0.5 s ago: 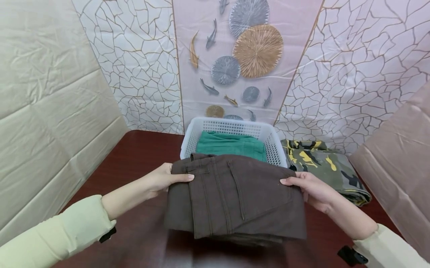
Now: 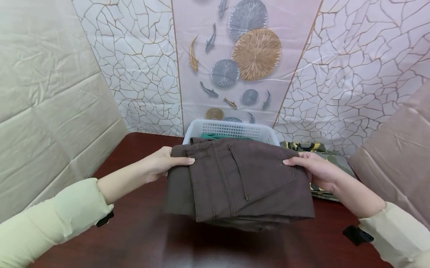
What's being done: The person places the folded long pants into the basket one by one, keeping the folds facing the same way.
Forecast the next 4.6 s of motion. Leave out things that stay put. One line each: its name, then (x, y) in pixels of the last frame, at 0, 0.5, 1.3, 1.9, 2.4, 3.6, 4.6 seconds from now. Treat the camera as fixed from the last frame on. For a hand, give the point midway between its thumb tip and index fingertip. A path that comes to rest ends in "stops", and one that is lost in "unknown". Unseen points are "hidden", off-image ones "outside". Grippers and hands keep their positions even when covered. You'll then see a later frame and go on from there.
folded dark brown pants: (239, 180) (239, 159) (241, 133) (238, 128) (236, 137) (234, 146) (233, 147)
left hand: (199, 161) (199, 140) (208, 112) (209, 111) (212, 118) (212, 135) (227, 150)
right hand: (290, 165) (285, 144) (281, 110) (277, 111) (274, 122) (266, 139) (253, 153)

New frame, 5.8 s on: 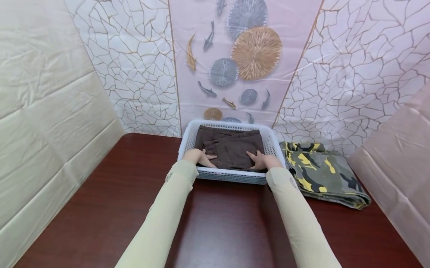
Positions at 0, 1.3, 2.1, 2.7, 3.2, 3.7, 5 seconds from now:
left hand: (221, 162) (214, 152) (201, 151) (202, 146) (205, 148) unknown
right hand: (252, 159) (263, 154) (281, 155) (295, 161) (302, 167) (307, 171) (304, 178)

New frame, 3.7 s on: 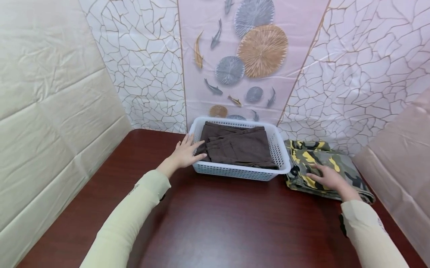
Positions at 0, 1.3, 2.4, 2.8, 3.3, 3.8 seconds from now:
folded yellow-green camouflage pants: (326, 170) (326, 176) (324, 188) (324, 191) stops

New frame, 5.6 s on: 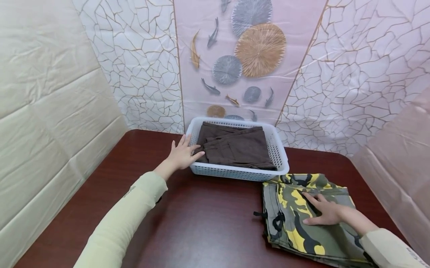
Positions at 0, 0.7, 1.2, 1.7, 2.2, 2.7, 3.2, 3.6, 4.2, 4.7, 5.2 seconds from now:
folded yellow-green camouflage pants: hidden hidden (311, 219) (308, 222) (295, 229) (280, 227) (259, 222) (251, 222) (230, 220) stops

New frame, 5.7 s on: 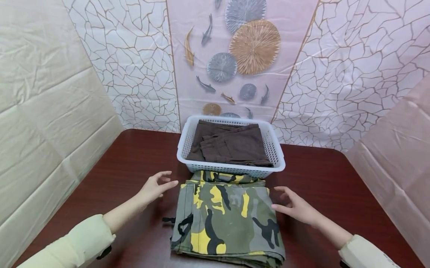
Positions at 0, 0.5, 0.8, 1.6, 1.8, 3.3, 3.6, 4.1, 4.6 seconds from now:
folded yellow-green camouflage pants: (227, 217) (227, 217) (227, 217) (227, 217) (228, 218) (231, 211) (231, 207) (231, 201) (235, 193)
left hand: (179, 176) (180, 183) (182, 190) (187, 200) (191, 203) (192, 191) (190, 185) (188, 179) (188, 172)
right hand: (276, 196) (286, 193) (287, 199) (274, 208) unknown

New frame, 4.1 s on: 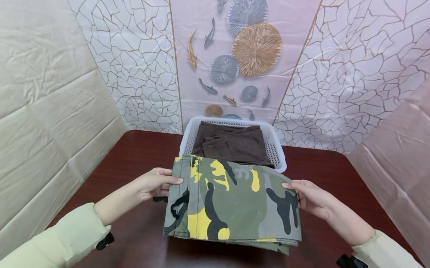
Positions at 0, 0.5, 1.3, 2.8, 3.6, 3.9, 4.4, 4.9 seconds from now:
folded yellow-green camouflage pants: (232, 201) (236, 193) (238, 176) (240, 130) (237, 137) (236, 140) stops
left hand: (190, 179) (190, 172) (188, 155) (195, 109) (202, 123) (202, 127) (200, 131) (219, 130)
right hand: (284, 187) (289, 179) (295, 163) (288, 117) (277, 129) (274, 133) (271, 140) (259, 141)

